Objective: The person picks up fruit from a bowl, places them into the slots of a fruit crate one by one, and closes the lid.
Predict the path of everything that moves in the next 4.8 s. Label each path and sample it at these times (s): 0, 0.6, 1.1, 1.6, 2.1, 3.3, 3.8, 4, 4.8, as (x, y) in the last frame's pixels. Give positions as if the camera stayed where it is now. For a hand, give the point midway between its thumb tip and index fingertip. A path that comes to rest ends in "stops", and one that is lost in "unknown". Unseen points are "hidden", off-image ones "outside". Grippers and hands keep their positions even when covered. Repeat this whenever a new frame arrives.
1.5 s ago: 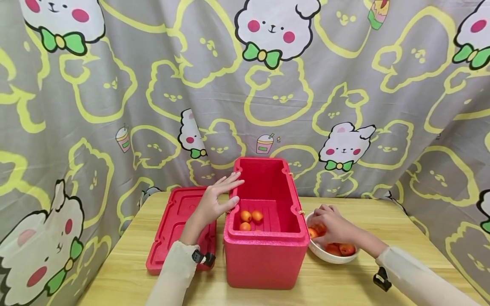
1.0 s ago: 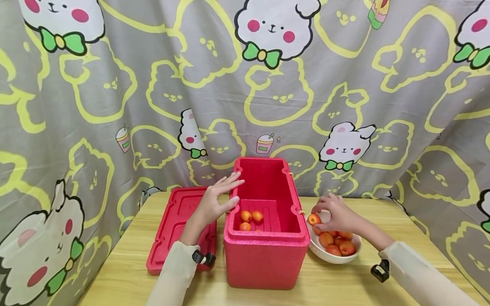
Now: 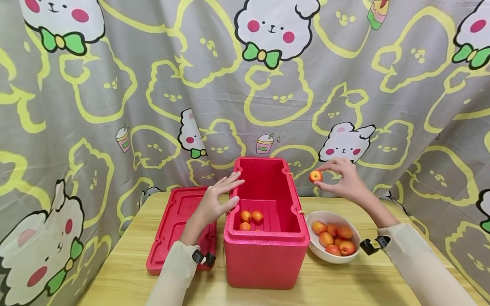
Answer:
small orange-red fruit: (315, 176) (305, 155) (282, 163) (269, 173) (253, 199) stops
right hand: (318, 180) (306, 158) (281, 167) (270, 176) (268, 180) (298, 178) (319, 189) (322, 196) (320, 222)

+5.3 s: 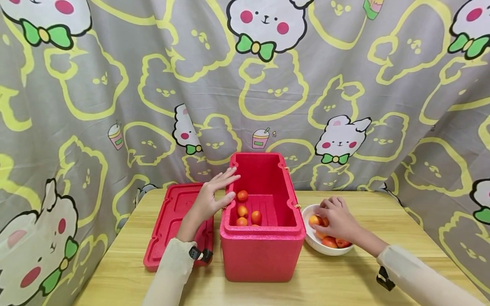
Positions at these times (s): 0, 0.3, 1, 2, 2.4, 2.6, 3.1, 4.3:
small orange-yellow fruit: (315, 221) (314, 222) (310, 224) (311, 210) (314, 191) (314, 181) (300, 167) (267, 177)
right hand: (316, 223) (315, 225) (309, 226) (311, 213) (316, 192) (315, 183) (301, 168) (265, 179)

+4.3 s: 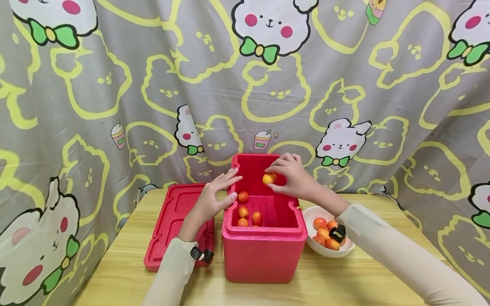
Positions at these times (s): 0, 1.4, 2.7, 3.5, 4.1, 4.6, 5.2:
small orange-yellow fruit: (269, 178) (269, 201) stops
small orange-red fruit: (332, 225) (332, 225) (332, 225) (333, 226) (331, 225) (326, 222) (323, 215)
right hand: (267, 180) (268, 179) (319, 201) (331, 226) (332, 227) (328, 226) (322, 219)

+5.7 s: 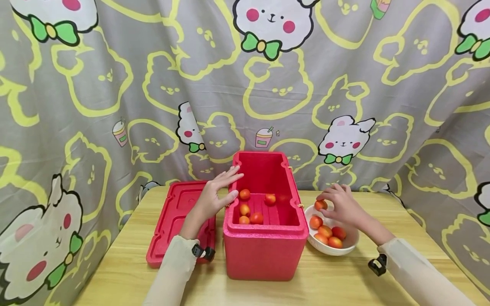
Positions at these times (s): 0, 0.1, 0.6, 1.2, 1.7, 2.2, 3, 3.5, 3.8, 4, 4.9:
small orange-red fruit: (321, 205) (320, 202) (317, 186) (307, 160) (289, 165) (273, 176) (272, 224) hidden hidden hidden hidden
right hand: (321, 208) (321, 205) (318, 187) (310, 161) (292, 165) (275, 177) (266, 183) (275, 180) (290, 177) (299, 178) (319, 216)

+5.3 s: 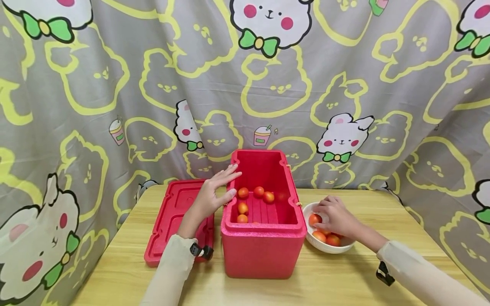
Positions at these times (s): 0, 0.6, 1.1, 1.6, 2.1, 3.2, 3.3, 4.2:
small red-orange fruit: (315, 220) (314, 219) (315, 211) (316, 194) (316, 177) (292, 172) (288, 174) (270, 187)
right hand: (315, 221) (312, 222) (316, 215) (317, 196) (319, 179) (293, 175) (290, 176) (271, 190)

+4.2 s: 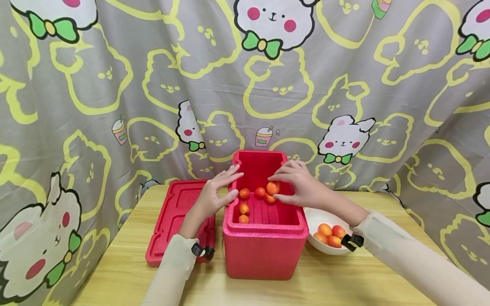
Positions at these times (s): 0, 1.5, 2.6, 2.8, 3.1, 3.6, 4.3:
small red-orange fruit: (273, 188) (259, 207) stops
right hand: (273, 191) (284, 183) (322, 216) (323, 222) (325, 228) stops

